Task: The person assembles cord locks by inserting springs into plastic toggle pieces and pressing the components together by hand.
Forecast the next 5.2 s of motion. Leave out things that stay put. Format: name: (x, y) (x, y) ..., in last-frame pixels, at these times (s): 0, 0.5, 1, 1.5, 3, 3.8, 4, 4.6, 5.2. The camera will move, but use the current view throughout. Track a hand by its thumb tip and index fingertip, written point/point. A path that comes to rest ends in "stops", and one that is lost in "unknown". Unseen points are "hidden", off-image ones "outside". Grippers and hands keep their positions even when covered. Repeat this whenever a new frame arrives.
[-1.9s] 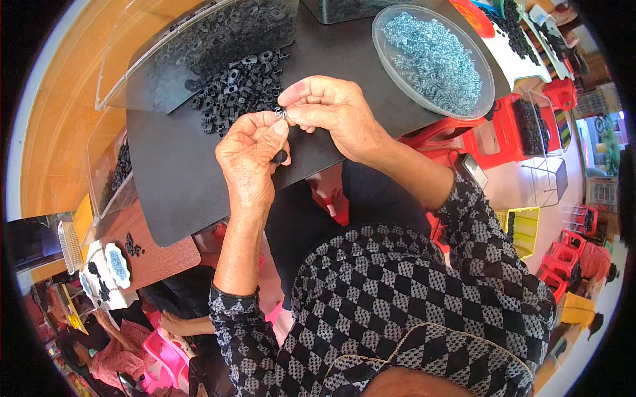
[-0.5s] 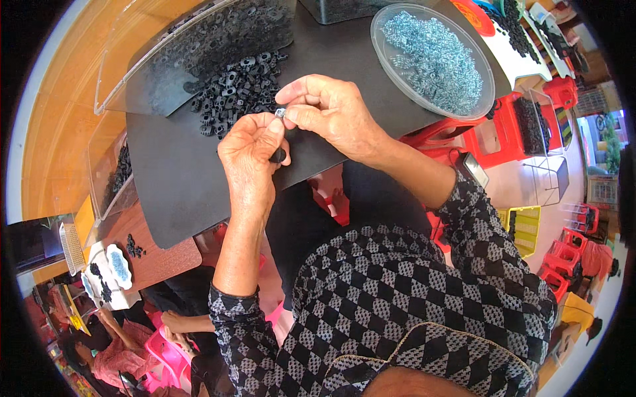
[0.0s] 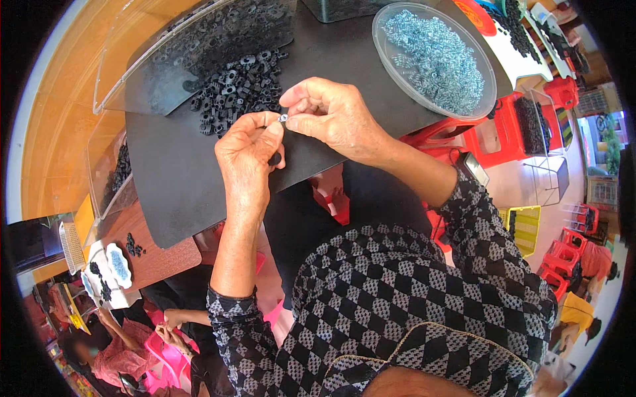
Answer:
left hand: (277, 119)/(281, 125) (276, 125)/(274, 123) (281, 124)/(277, 116) (293, 124)/(291, 122) (283, 125)/(281, 122) (286, 119)/(282, 116) (287, 123)/(282, 119) (281, 125)/(278, 119) (272, 119)/(278, 122)
right hand: (290, 120)/(286, 104) (292, 116)/(294, 108) (297, 109)/(300, 120) (297, 106)/(302, 123) (292, 113)/(297, 124) (292, 111)/(290, 111) (291, 112)/(289, 115) (291, 114)/(291, 123) (287, 122)/(288, 117)

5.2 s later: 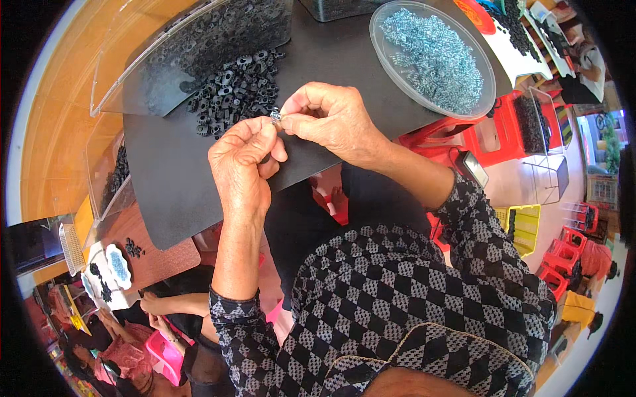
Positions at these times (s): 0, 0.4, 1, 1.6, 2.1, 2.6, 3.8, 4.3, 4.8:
small metal coil spring: (275, 115) (277, 117) (279, 118) (283, 127) (271, 120) (278, 127) (278, 132) (272, 124) (271, 122)
left hand: (271, 119)/(276, 122) (264, 116)/(274, 129) (275, 122)/(278, 125) (275, 125)/(280, 121) (259, 116)/(268, 131) (268, 121)/(273, 133) stops
right hand: (285, 123)/(286, 117) (289, 124)/(292, 115) (292, 120)/(290, 121) (293, 122)/(291, 131) (288, 124)/(284, 118) (285, 125)/(283, 123) (287, 121)/(286, 122) stops

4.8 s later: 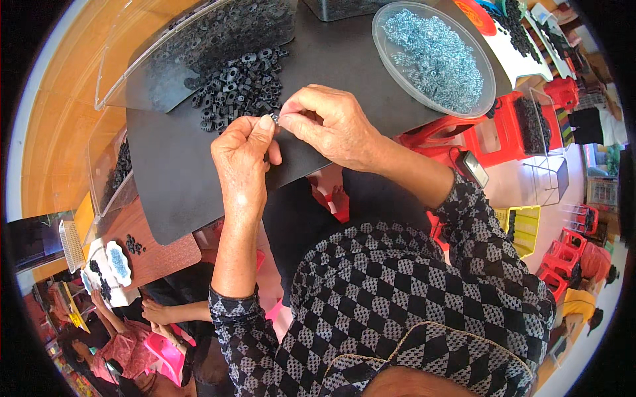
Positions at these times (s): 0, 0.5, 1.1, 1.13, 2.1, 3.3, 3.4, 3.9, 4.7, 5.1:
small metal coil spring: (274, 118) (275, 117) (277, 122) (278, 123) (281, 129) (279, 129) (278, 130) (279, 127) (281, 135) (276, 131)
left hand: (267, 114)/(276, 130) (273, 121)/(277, 123) (264, 115)/(273, 114) (266, 116)/(274, 115) (269, 125)/(273, 130) (266, 122)/(271, 129) (266, 124)/(271, 128) (281, 131)/(281, 128) (271, 130)/(273, 133) (266, 132)/(271, 138)
right hand: (287, 120)/(288, 114) (288, 117)/(289, 116) (286, 114)/(289, 124) (285, 115)/(289, 125) (285, 115)/(294, 128) (289, 125)/(288, 127) (288, 125)/(289, 128) (289, 120)/(288, 127) (288, 127)/(290, 132) (285, 134)/(282, 126)

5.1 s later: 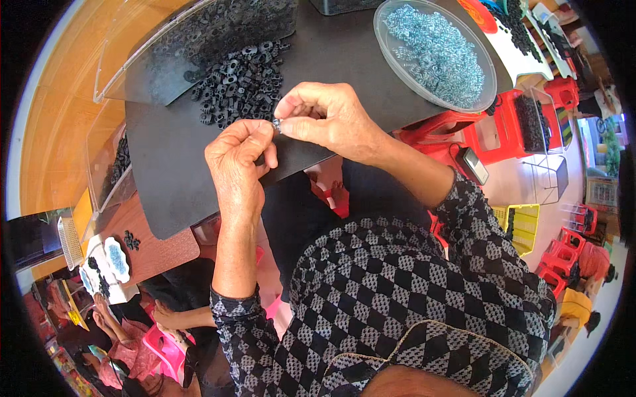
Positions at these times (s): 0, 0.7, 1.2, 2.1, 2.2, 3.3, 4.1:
black plastic toggle piece: (259, 159) hidden hidden (264, 120) (264, 121) hidden hidden
left hand: (267, 123)/(271, 129) (272, 112)/(275, 126) (269, 114)/(274, 123) (287, 129)/(277, 110) (287, 130)/(276, 109) (271, 121)/(271, 126) (275, 124)/(275, 122)
right hand: (286, 126)/(283, 118) (285, 128)/(280, 111) (287, 117)/(282, 99) (289, 116)/(285, 104) (289, 116)/(285, 104) (284, 130)/(279, 110) (285, 123)/(280, 109)

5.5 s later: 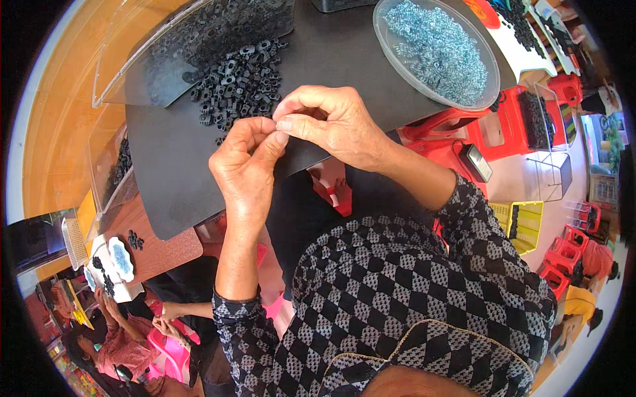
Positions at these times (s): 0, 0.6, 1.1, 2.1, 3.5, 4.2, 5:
small metal coil spring: hidden (281, 121) (279, 120) (282, 135) (280, 124) stops
left hand: (284, 131)/(276, 126) (275, 131)/(267, 121) (279, 127)/(268, 111) (274, 127)/(272, 115) (276, 128)/(276, 123) (267, 129)/(274, 132) (276, 134)/(275, 127)

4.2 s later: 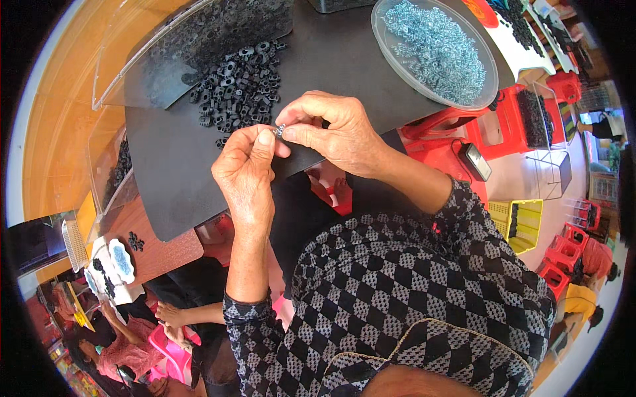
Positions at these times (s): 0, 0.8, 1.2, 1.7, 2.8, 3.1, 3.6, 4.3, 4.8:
small metal coil spring: (279, 131) (282, 128) (281, 129) (280, 128) (280, 131) (294, 106) (292, 107) (287, 111) (287, 118)
small metal coil spring: hidden hidden hidden hidden hidden (296, 99) (337, 65) stops
left hand: (267, 129)/(274, 132) (276, 134)/(274, 127) (280, 136)/(278, 126) (274, 133)/(269, 131) (258, 118)/(271, 137) (268, 109)/(265, 115) (282, 110)/(284, 105) (281, 128)/(279, 113) (283, 127)/(279, 120)
right hand: (289, 132)/(283, 124) (288, 129)/(285, 112) (289, 130)/(286, 115) (287, 128)/(283, 109) (291, 130)/(283, 113) (304, 105)/(303, 90) (302, 109)/(302, 95) (299, 108)/(297, 94) (296, 118)/(294, 107)

